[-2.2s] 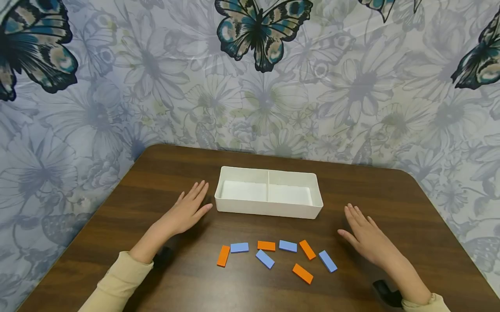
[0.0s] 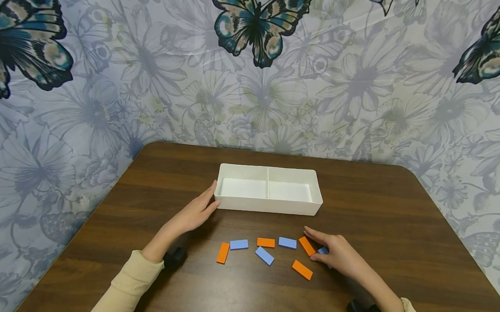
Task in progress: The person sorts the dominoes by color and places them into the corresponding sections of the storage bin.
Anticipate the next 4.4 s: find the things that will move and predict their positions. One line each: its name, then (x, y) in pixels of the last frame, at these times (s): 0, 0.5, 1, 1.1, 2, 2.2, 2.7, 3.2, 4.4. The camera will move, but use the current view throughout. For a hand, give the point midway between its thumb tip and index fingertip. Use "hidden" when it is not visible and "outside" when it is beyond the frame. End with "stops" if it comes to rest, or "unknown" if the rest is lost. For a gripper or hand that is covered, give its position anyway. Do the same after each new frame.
orange domino: (307, 246) (305, 241) (304, 238) (303, 238) (295, 195) (289, 186) (276, 182) (274, 188) (272, 183)
right hand: (307, 245) (306, 242) (307, 240) (306, 239) (299, 196) (292, 186) (280, 181) (277, 186) (274, 183)

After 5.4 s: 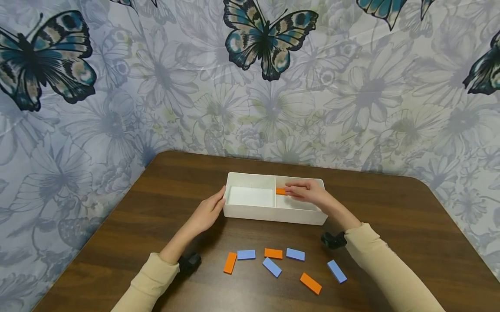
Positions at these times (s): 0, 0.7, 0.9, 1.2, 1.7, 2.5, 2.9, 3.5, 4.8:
orange domino: (311, 283) (311, 283) (311, 283) (311, 283) (311, 283) (307, 275) (303, 254) (296, 215) (283, 198)
right hand: (288, 187) (303, 225) (305, 242) (309, 266) (306, 285) (306, 275) (302, 255) (297, 215) (281, 197)

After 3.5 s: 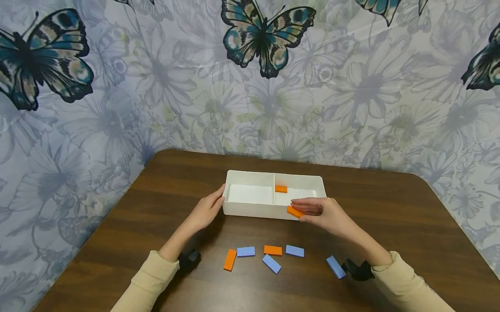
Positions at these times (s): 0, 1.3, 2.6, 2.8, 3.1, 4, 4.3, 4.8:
orange domino: (295, 212) (282, 195) (283, 197) (282, 197) (281, 197) (283, 193) stops
right hand: (296, 213) (280, 194) (279, 191) (279, 190) (279, 196) (286, 195) (288, 195) (291, 187)

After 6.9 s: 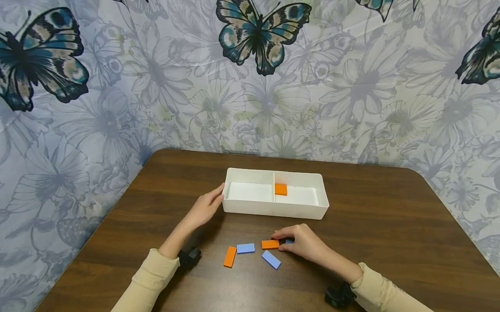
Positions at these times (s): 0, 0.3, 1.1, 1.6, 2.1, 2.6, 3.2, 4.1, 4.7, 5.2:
orange domino: (270, 244) (270, 244) (278, 215) (291, 190) (286, 191) (286, 195) (283, 195) stops
right hand: (275, 245) (274, 243) (284, 216) (296, 190) (292, 191) (292, 194) (289, 194) (288, 191) (289, 189) (282, 184)

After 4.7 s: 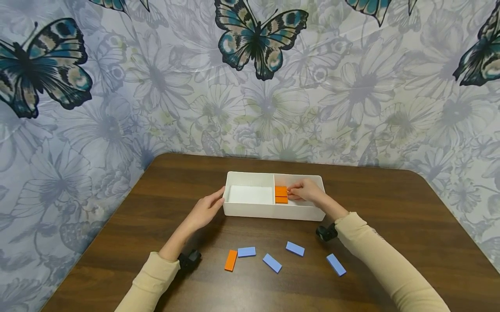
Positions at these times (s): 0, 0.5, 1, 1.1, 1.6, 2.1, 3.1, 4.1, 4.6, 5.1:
orange domino: (231, 261) (231, 261) (231, 261) (231, 261) (231, 261) (230, 262) (222, 262) (237, 223) (285, 186) (285, 199)
right hand: (289, 192) (282, 186) (244, 231) (239, 241) (230, 255) (230, 258) (225, 260) (243, 222) (291, 189) (291, 200)

